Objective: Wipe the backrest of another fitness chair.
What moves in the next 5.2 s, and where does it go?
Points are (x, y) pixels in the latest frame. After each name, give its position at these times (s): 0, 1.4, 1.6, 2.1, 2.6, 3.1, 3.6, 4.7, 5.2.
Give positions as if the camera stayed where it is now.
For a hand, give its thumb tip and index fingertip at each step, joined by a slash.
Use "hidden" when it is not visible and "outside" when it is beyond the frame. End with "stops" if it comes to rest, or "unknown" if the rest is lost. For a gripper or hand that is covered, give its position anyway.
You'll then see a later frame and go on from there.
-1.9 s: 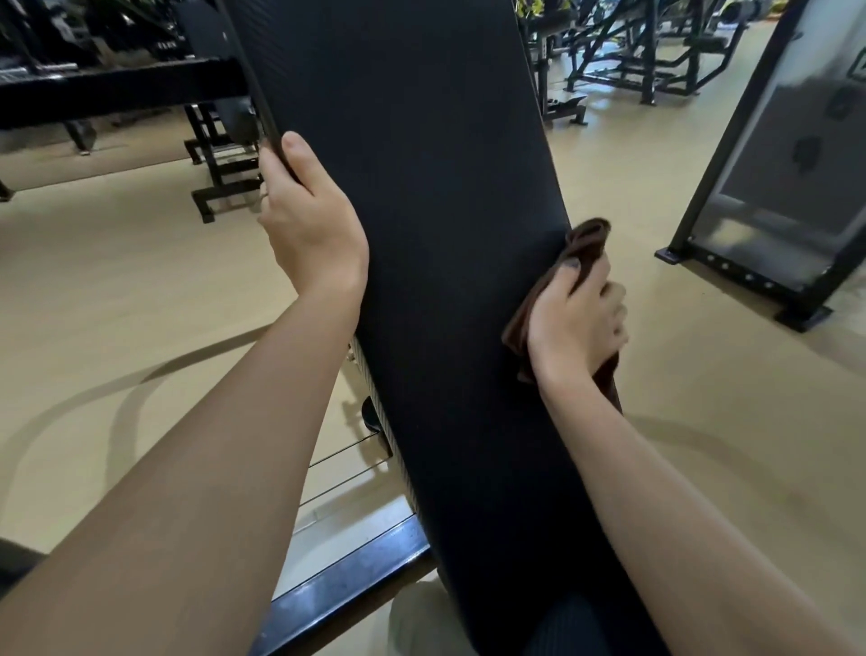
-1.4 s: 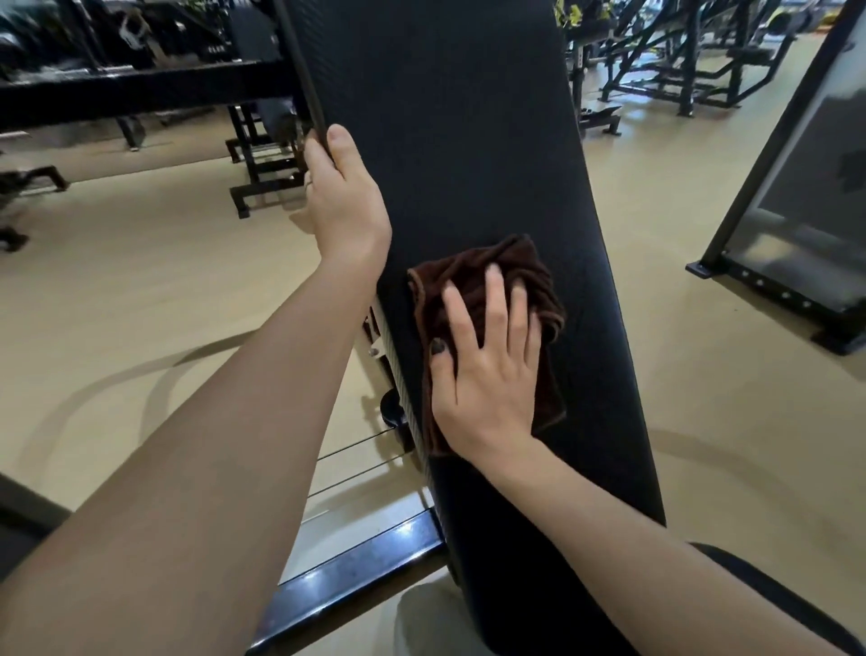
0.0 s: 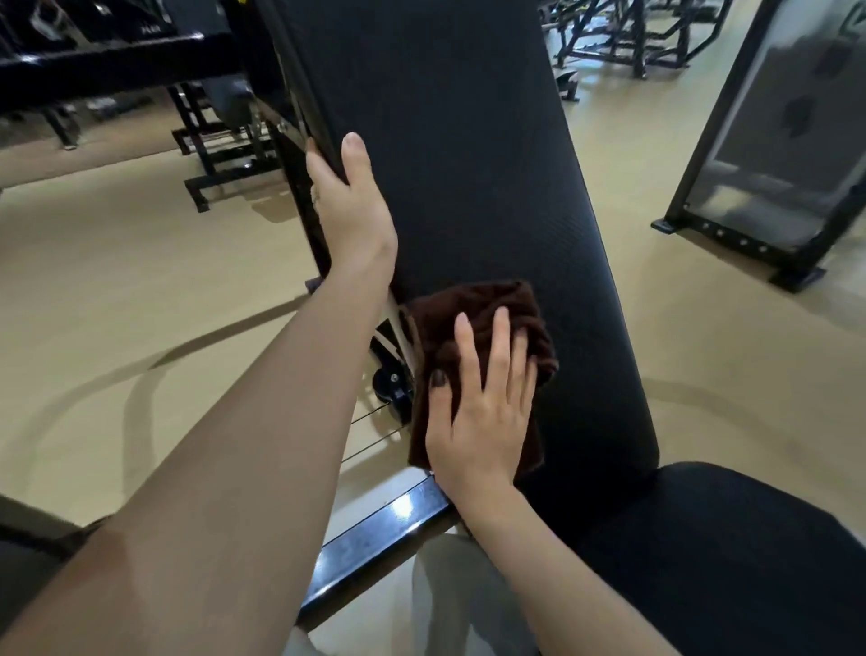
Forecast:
dark brown towel: (476, 363) (542, 253) (601, 348) (567, 419) (627, 387) (549, 458) (476, 341) (391, 224) (392, 247)
left hand: (345, 144)/(321, 140) (368, 211)/(345, 209) (369, 213)/(340, 207) (366, 213)/(339, 208) (366, 212)/(339, 205) (366, 217)/(333, 208) (367, 210)/(356, 217) (347, 118)/(328, 138) (347, 116)/(330, 148)
right hand: (442, 373)/(468, 313) (518, 233)/(539, 189) (619, 331)/(632, 323) (523, 408)/(553, 375) (658, 386)/(670, 386) (529, 459)/(572, 448) (430, 366)/(434, 311) (349, 263)/(336, 221) (375, 298)/(363, 276)

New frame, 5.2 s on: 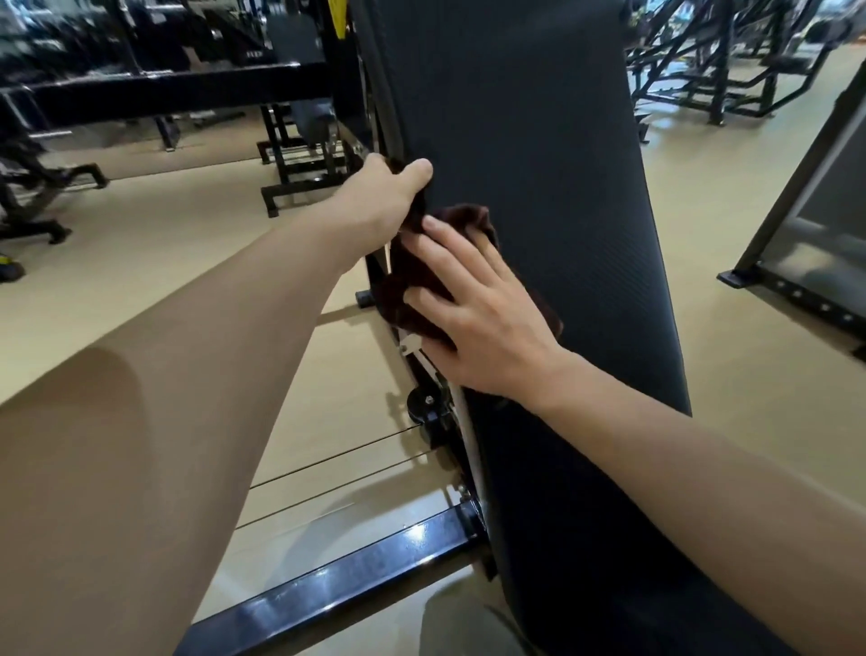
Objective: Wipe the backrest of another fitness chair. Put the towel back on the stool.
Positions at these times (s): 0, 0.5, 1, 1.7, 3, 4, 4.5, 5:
dark brown towel: (453, 277) (467, 338) hidden hidden hidden hidden outside outside
left hand: (430, 152)/(406, 176) (441, 169)/(406, 190) unknown
right hand: (430, 326)/(421, 303) (469, 395)/(466, 370) unknown

